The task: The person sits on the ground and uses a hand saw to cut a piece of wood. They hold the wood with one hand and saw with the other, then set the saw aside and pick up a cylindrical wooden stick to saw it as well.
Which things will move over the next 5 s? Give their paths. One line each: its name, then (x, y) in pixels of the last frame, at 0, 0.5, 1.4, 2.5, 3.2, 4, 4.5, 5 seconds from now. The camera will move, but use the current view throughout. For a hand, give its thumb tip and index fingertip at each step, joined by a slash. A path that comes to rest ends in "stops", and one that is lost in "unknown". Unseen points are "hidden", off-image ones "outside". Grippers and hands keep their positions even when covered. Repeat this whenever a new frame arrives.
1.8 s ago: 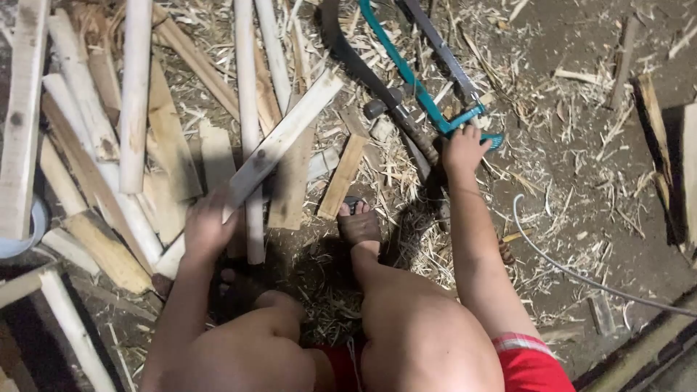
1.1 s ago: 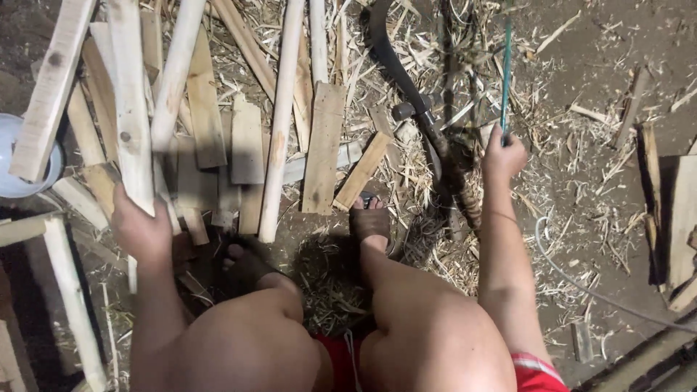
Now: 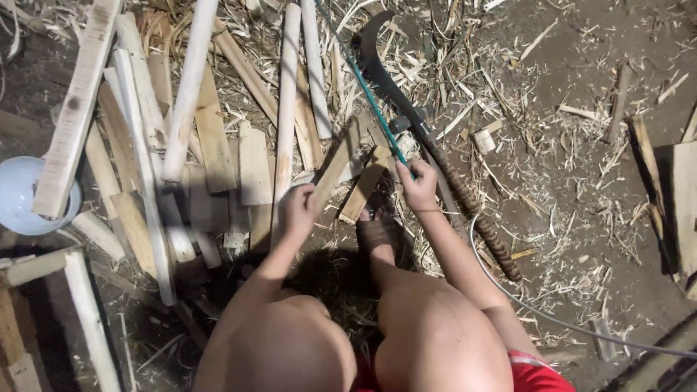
teal hacksaw: (366, 93) (362, 85) (309, 95) (311, 101) (313, 102) (326, 125) (330, 111) (323, 95)
flat brown wooden board: (333, 169) (297, 150) (302, 146) (316, 145) (302, 140) (311, 147) (314, 136) (315, 133)
left hand: (314, 197)/(315, 190) (276, 160)/(263, 139) (306, 163)/(290, 140) (309, 169)/(291, 145) (303, 157)/(286, 135) (302, 169)/(282, 147) (309, 157)/(289, 137) (313, 155)/(297, 132)
right hand: (398, 164)/(405, 179) (395, 163)/(394, 185) (374, 158)/(380, 178) (369, 157)/(372, 176) (379, 162)/(383, 183) (394, 179)/(395, 195) (400, 167)/(402, 179) (388, 158)/(394, 177)

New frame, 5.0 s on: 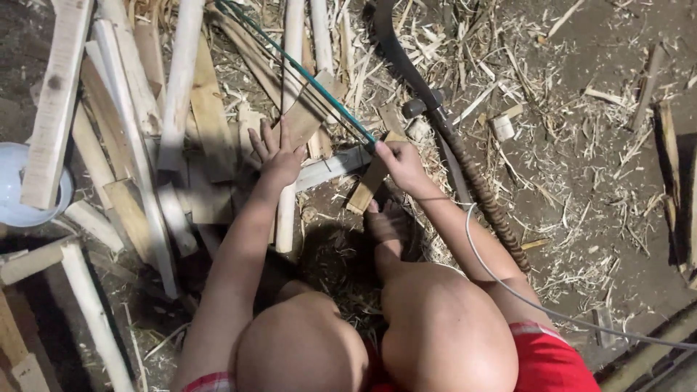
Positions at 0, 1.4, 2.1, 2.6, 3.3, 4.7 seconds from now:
teal hacksaw: (307, 78) (302, 86) (331, 99) (334, 104) (321, 93) (330, 107)
right hand: (378, 145)/(385, 166) (379, 129)/(379, 155) (420, 146)/(419, 179) (419, 157)/(416, 188) (377, 135)/(377, 156) (408, 162)/(404, 182)

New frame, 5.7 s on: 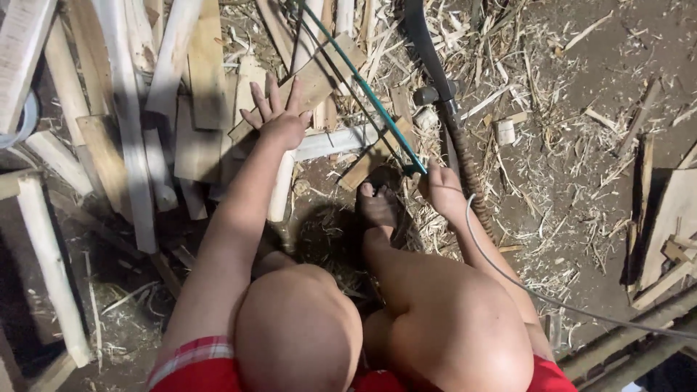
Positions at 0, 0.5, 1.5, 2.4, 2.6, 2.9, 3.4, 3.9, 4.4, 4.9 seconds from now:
teal hacksaw: (362, 85) (346, 74) (351, 77) (318, 52) (329, 60) (359, 89) (345, 78) (333, 59) (358, 77) (339, 78)
flat brown wooden board: (302, 89) (297, 84) (298, 91) (292, 97) (293, 93) (294, 93) (290, 84) (286, 88) (301, 93) (297, 91)
right hand: (432, 158)/(425, 187) (423, 128)/(419, 164) (423, 159)/(412, 192) (384, 113)/(384, 148) (396, 125)/(393, 160) (436, 163)/(429, 193) (432, 135)/(432, 170) (409, 102)/(406, 137) (421, 151)/(413, 178) (404, 145)/(411, 176)

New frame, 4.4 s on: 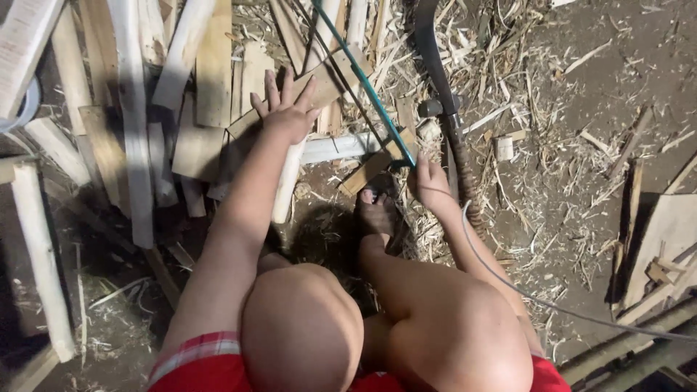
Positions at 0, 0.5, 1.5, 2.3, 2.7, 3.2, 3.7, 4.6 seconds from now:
teal hacksaw: (363, 78) (344, 78) (363, 84) (359, 83) (326, 54) (364, 86) (338, 55) (315, 58)
right hand: (422, 153)/(413, 180) (406, 147)/(412, 177) (424, 160)/(436, 191) (419, 163)/(427, 198) (376, 116)/(392, 150) (418, 163)/(428, 197) (385, 114)/(410, 99) (375, 124)/(391, 154)

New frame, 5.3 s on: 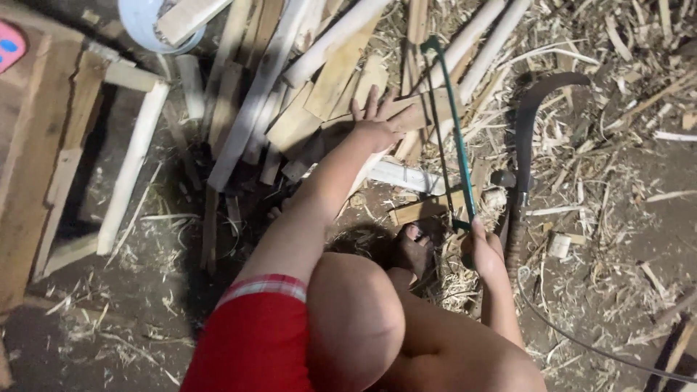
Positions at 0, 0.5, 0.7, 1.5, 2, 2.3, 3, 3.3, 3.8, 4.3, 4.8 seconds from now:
teal hacksaw: (456, 133) (463, 123) (446, 103) (455, 135) (453, 93) (460, 104) (456, 137) (457, 133) (462, 90) (461, 137) (447, 97)
flat brown wooden board: (394, 118) (398, 117) (399, 118) (407, 115) (407, 114) (405, 120) (403, 116) (405, 117) (404, 117) (408, 116) (402, 117)
left hand: (402, 133)/(409, 108) (406, 136)/(411, 109) (406, 135)/(411, 108) (409, 135)/(414, 106) (410, 135)/(415, 107) (418, 134)/(422, 111) (414, 133)/(421, 107) (415, 133)/(420, 107) (411, 132)/(416, 105) stops
right hand: (476, 219)/(462, 249) (492, 207)/(484, 231) (470, 182)/(459, 211) (480, 225)/(473, 248) (468, 157)/(461, 200) (469, 177)/(458, 205) (469, 220)/(456, 231) (477, 222)/(476, 254) (479, 151)/(472, 185) (483, 228)/(477, 252) (464, 171)/(461, 205)

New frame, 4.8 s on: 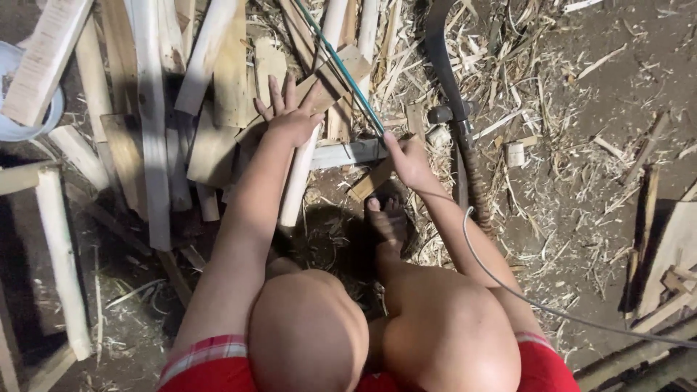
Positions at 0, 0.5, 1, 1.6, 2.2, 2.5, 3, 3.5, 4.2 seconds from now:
teal hacksaw: (340, 63) (341, 85) (336, 72) (339, 74) (340, 75) (343, 79) (352, 79) (343, 73) (350, 66)
flat brown wooden board: (308, 98) (292, 102) (282, 98) (282, 98) (282, 98) (282, 98) (300, 94) stops
pale cylindrical wooden stick: (215, 28) (215, 28) outside (176, 0) (54, 30) (51, 41) (105, 71) stops
left hand: (320, 112)/(314, 81) (279, 93)/(274, 74) (169, 49)/(155, 36) (222, 164)/(210, 151) (135, 181)/(113, 189) (163, 155)/(142, 158) (303, 125)/(301, 84) (311, 107)/(301, 77) (312, 108)/(300, 79)
right hand: (386, 134)/(397, 168) (390, 170)/(393, 191) (384, 158)/(386, 187) (381, 159)/(383, 186) (385, 161)/(387, 189) (384, 163)/(386, 189) (398, 164)/(397, 191) (395, 160)/(397, 191) (401, 141)/(402, 171)

